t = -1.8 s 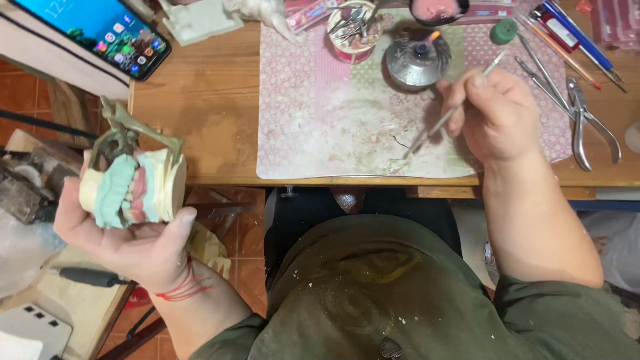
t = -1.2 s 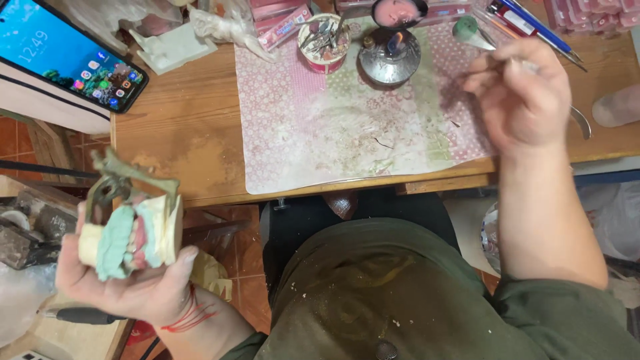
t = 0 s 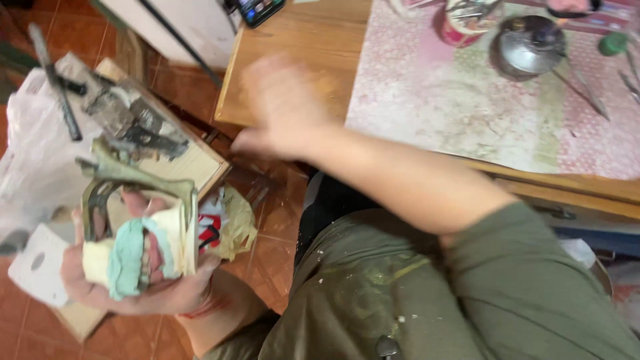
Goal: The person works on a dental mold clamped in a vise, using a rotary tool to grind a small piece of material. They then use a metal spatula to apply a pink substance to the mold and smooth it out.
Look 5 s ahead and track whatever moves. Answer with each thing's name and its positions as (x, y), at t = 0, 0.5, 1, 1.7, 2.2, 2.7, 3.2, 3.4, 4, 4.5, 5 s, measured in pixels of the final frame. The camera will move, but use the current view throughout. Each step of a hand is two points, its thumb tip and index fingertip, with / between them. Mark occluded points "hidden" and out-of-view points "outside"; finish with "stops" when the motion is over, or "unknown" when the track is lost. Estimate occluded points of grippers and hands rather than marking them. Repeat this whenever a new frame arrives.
dental mold in brass articulator: (140, 240) (280, 155) (429, 97) (417, 91) (414, 92) (407, 94) (407, 98) (407, 99) (427, 85) (477, 69) (479, 64)
metal wax spatula: (582, 90) (582, 90) (582, 90) (582, 90) (583, 91) (609, 81) (588, 67) (636, 77) (618, 51) (617, 53) (622, 48)
small piece of red wax: hidden hidden hidden outside (584, 2) stops
left hand: (209, 250)/(78, 255) (306, 202)/(246, 129) (427, 144)/(414, 73) (420, 133)/(400, 68) (416, 135)/(398, 72) (417, 140)/(392, 78) (411, 141)/(393, 70) (410, 141)/(391, 69) (430, 127)/(413, 65) (463, 108)/(459, 51) (481, 106)/(457, 43)
right hand: (234, 146)/(245, 71) (458, 132)/(469, 137) outside (604, 13)/(602, 2) (594, 93)/(605, 92) (554, 99)/(590, 76) (539, 75)/(584, 64) (621, 57)/(618, 46) (634, 36)/(610, 35) (636, 39)/(617, 42) outside/(624, 40)

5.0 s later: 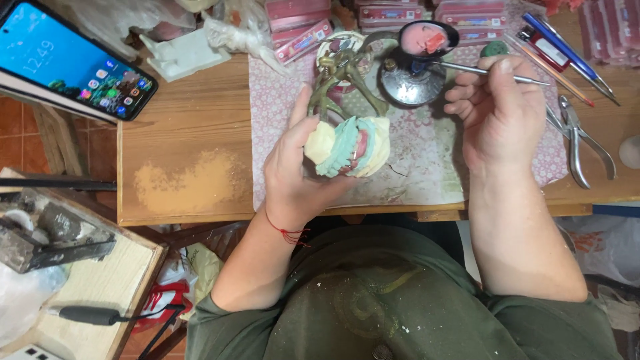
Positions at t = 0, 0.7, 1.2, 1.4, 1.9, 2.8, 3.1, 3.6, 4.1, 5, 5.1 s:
metal wax spatula: (487, 73) (489, 74) (489, 74) (487, 74) (488, 74) (514, 72) (506, 66) (490, 73) (489, 75) (505, 87) (472, 115)
right hand: (502, 60)/(485, 67) (504, 63)/(487, 66) (506, 62)/(488, 65) (504, 62)/(487, 66) (507, 61)/(487, 66) (540, 59)/(517, 65) (532, 56)/(511, 59) (507, 64)/(490, 65) (507, 67)/(491, 67) (515, 81)/(497, 80) (499, 111)/(479, 115)

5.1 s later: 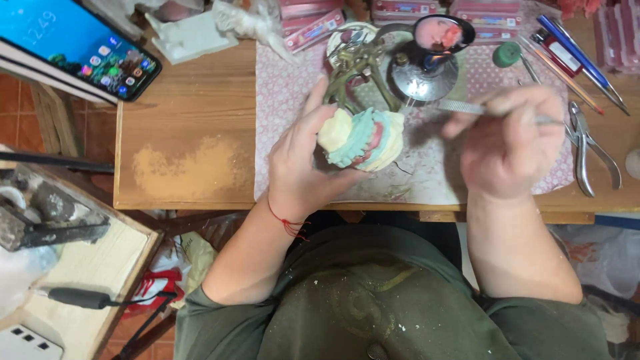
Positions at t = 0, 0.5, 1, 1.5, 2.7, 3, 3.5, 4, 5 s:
metal wax spatula: (485, 112) (452, 146) (516, 95) (511, 70) (461, 164) (473, 163) (462, 162) (467, 151) (500, 122)
left hand: (375, 168)/(333, 112) (376, 161)/(333, 108) (373, 166)/(332, 109) (370, 165)/(332, 111) (370, 154)/(334, 108) stops
right hand: (515, 108)/(494, 112) (472, 151)/(457, 142) (544, 89)/(514, 92) (529, 59)/(507, 61) (466, 167)/(456, 157) (476, 163)/(467, 151) (471, 165)/(458, 155) (480, 156)/(462, 142) (536, 123)/(505, 122)

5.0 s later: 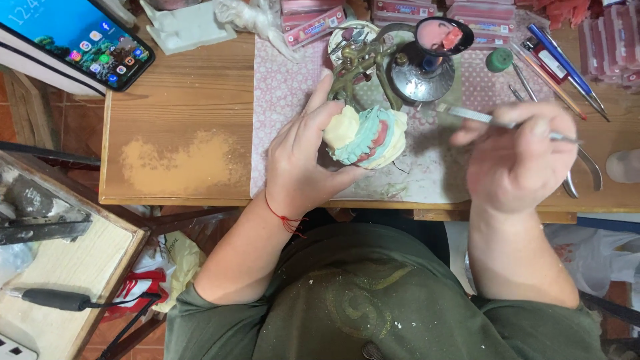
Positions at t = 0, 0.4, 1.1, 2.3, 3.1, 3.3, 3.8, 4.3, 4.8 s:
metal wax spatula: (500, 122) (461, 148) (475, 145) (475, 144) (511, 72) (527, 84) (455, 155) (458, 161) (482, 164)
left hand: (372, 153)/(339, 106) (370, 153)/(337, 106) (375, 154)/(343, 107) (369, 158)/(346, 110) (367, 148)/(341, 107) (372, 151)/(339, 106) (374, 157)/(338, 108) (380, 164)/(337, 108) (378, 167)/(336, 110)
right hand: (535, 123)/(504, 122) (481, 147)/(459, 142) (496, 142)/(471, 138) (491, 145)/(469, 135) (529, 63)/(505, 62) (550, 77)/(523, 74) (473, 155)/(456, 149) (476, 162)/(461, 154) (489, 166)/(473, 160)

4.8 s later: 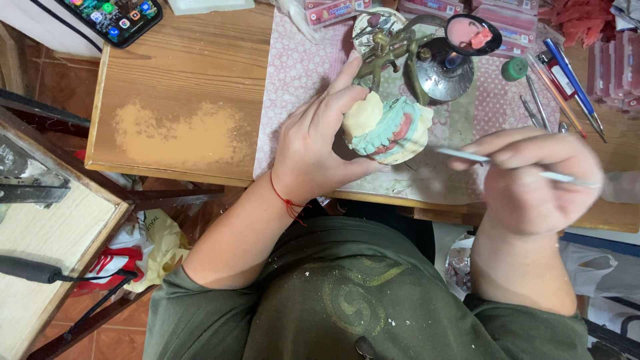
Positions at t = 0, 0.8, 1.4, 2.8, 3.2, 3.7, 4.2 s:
metal wax spatula: (508, 166) (559, 96) (491, 151) (498, 151) (499, 152) (496, 150) (493, 146)
right hand: (516, 169)/(497, 161) (590, 88)/(554, 91) (513, 151)/(488, 141) (524, 155)/(499, 145) (522, 154)/(499, 146) (518, 151)/(493, 142) (512, 146)/(487, 139)

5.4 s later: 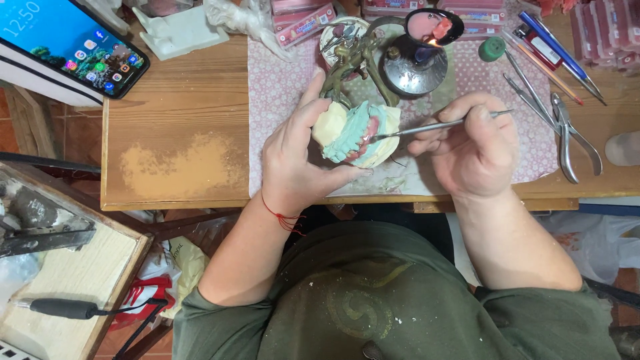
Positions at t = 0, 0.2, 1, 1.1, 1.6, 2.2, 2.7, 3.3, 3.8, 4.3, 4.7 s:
metal wax spatula: (440, 125) (441, 125) (510, 56) (513, 56) (446, 130) (445, 131) (448, 131) (457, 138) (490, 136) (471, 140) (487, 122)
right hand: (475, 111)/(448, 117) (476, 109)/(446, 117) (531, 44)/(498, 47) (534, 43)/(503, 44) (477, 118)/(451, 123) (475, 123)/(452, 125) (476, 121)/(449, 124) (477, 145)/(452, 131) (524, 132)/(486, 130) (489, 139)/(461, 130) (515, 116)/(484, 114)

